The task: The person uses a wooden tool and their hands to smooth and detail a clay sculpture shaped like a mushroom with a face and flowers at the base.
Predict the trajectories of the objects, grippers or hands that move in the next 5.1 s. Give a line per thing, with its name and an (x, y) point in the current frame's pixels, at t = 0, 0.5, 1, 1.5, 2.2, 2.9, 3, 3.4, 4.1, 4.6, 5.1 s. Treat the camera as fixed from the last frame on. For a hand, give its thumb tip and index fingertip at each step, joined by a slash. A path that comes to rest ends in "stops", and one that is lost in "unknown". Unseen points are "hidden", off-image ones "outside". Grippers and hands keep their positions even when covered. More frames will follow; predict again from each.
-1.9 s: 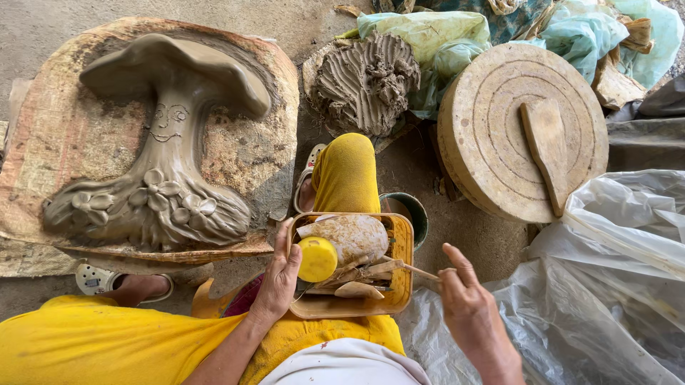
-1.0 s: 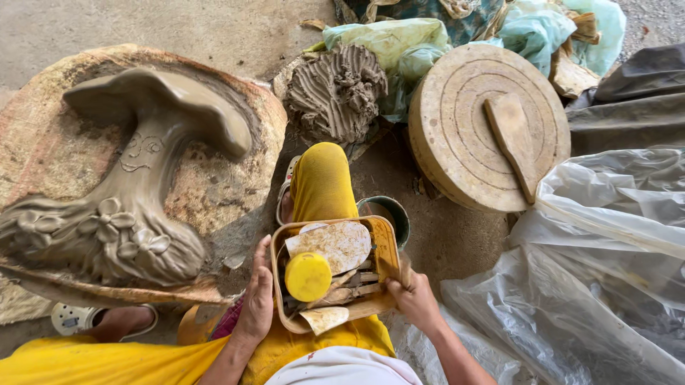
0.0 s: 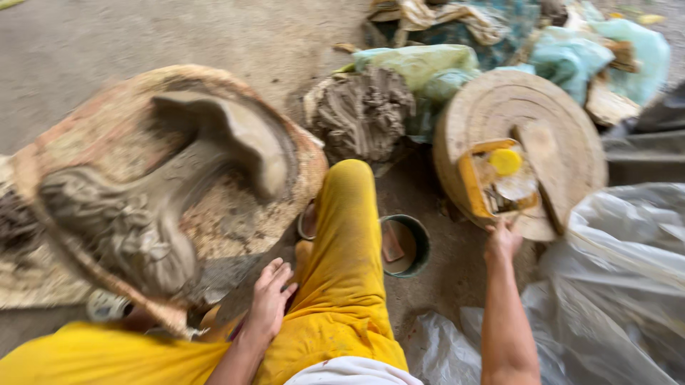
yellow plastic tool box: (500, 180) (516, 179) stops
wooden modeling tool: (514, 220) (379, 267) (350, 286) (346, 295) (348, 297) (368, 284) (372, 290) (371, 318) (359, 286) (389, 281) (377, 273)
clay mushroom sculpture on sack-covered turntable: (180, 184) (180, 184) (180, 184) (180, 184) (180, 184) (180, 184) (180, 184) (180, 184) (180, 184) (180, 184) (203, 181)
left hand: (284, 270)/(282, 260) (283, 271)/(273, 268) (303, 284)/(310, 273) (299, 288)/(311, 285) (316, 301)/(318, 291) (321, 295)/(318, 293) (326, 297)/(324, 299) (319, 291)/(317, 295) (320, 293)/(326, 293) (164, 281)/(145, 267) (137, 286)/(128, 288)
right hand: (503, 209)/(504, 210) (396, 276)/(393, 263) (373, 288)/(365, 280) (368, 289)/(357, 292) (370, 292)/(361, 289) (387, 285)/(383, 253) (375, 293)/(364, 273) (347, 322)/(344, 309) (375, 272)/(357, 280) (381, 285)/(374, 275) (370, 277)/(360, 266)

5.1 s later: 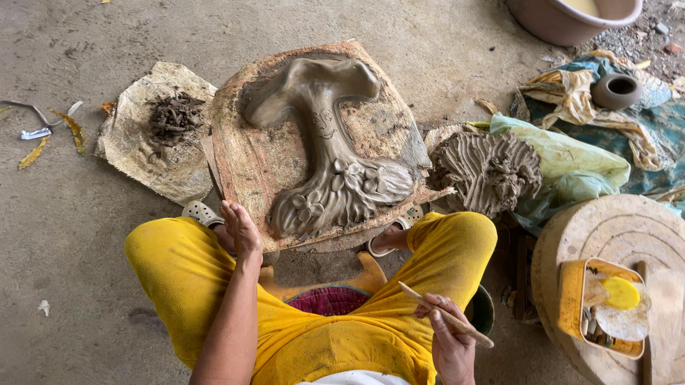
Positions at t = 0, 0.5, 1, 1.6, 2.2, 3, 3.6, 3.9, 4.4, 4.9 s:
wooden modeling tool: (445, 314) (447, 275) (469, 238) (387, 158) (316, 108) (311, 105) stops
clay mushroom sculpture on sack-covered turntable: (329, 148) (315, 140) (315, 140) (320, 153) (315, 156) stops
left hand: (234, 203)/(220, 199) (204, 118)/(218, 131) (202, 121)/(191, 127) (241, 169)/(215, 154) (240, 174)/(219, 178) (241, 183)/(209, 160) (241, 182)/(219, 181) stops
right hand: (435, 314)/(431, 299) (437, 274)/(438, 262) (466, 234)/(471, 223) (381, 163)/(384, 155) (319, 136)/(316, 117) (318, 133)/(315, 105) stops

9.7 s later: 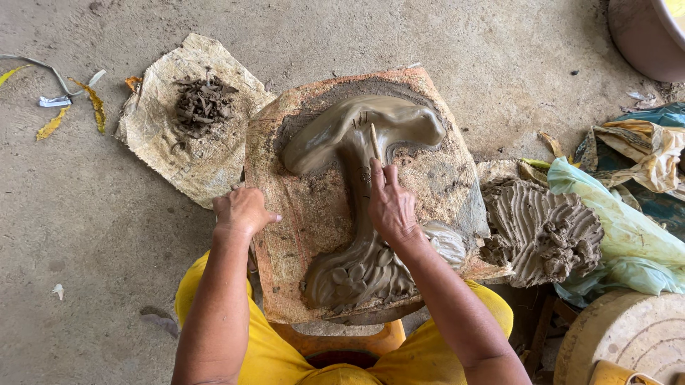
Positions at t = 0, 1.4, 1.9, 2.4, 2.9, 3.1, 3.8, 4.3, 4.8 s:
wooden modeling tool: (377, 153) (376, 150) (375, 152) (334, 195) (350, 185) (383, 167) (380, 159) (380, 157) (393, 156)
left hand: (280, 220)/(256, 217) (280, 220)/(257, 217) (277, 218)/(255, 217) (307, 195)/(310, 177) (280, 164)/(283, 168) (265, 153)/(259, 158) (267, 164)/(260, 165) stops
right hand: (385, 187)/(378, 159) (382, 186)/(380, 154) (383, 185)/(379, 155) (357, 212)/(339, 200) (366, 199)/(360, 186) (378, 189)/(379, 172) (378, 173)/(385, 160) (378, 170)/(382, 159) (388, 172)/(392, 164)

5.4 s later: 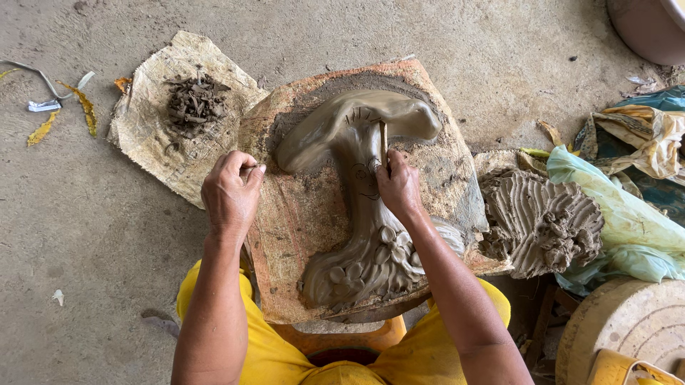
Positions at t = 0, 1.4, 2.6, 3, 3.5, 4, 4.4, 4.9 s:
wooden modeling tool: (383, 153) (399, 151) (402, 152) (422, 144) (402, 156) (414, 153) (407, 163) (403, 161)
right hand: (383, 167)/(385, 159) (399, 164)/(401, 154) (403, 165)/(403, 161) (421, 157)/(419, 154) (402, 168)/(401, 164) (411, 163)/(409, 162) (405, 171)/(405, 168) (400, 167)/(400, 163)

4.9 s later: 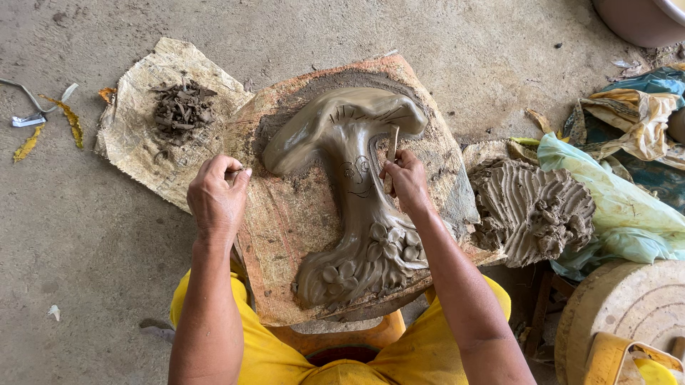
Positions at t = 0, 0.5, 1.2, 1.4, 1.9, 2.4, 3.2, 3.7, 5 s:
wooden modeling tool: (391, 157) (400, 167) (398, 162) (405, 167) (389, 162) (414, 169) (346, 170) (356, 147) (350, 151)
left hand: (248, 172)/(239, 171) (246, 174)/(237, 173) (245, 174)/(237, 172) (246, 173)/(238, 172) (246, 174)/(238, 173) (254, 164)/(248, 164) (275, 169)/(277, 166) (248, 153)/(243, 149) (252, 154)/(246, 149)
right hand: (388, 163)/(387, 159) (399, 168)/(400, 164) (398, 163)/(394, 160) (405, 168)/(402, 164) (390, 162)/(386, 159) (411, 178)/(410, 172) (358, 187)/(358, 188) (366, 159)/(371, 157) (362, 166)/(361, 153)

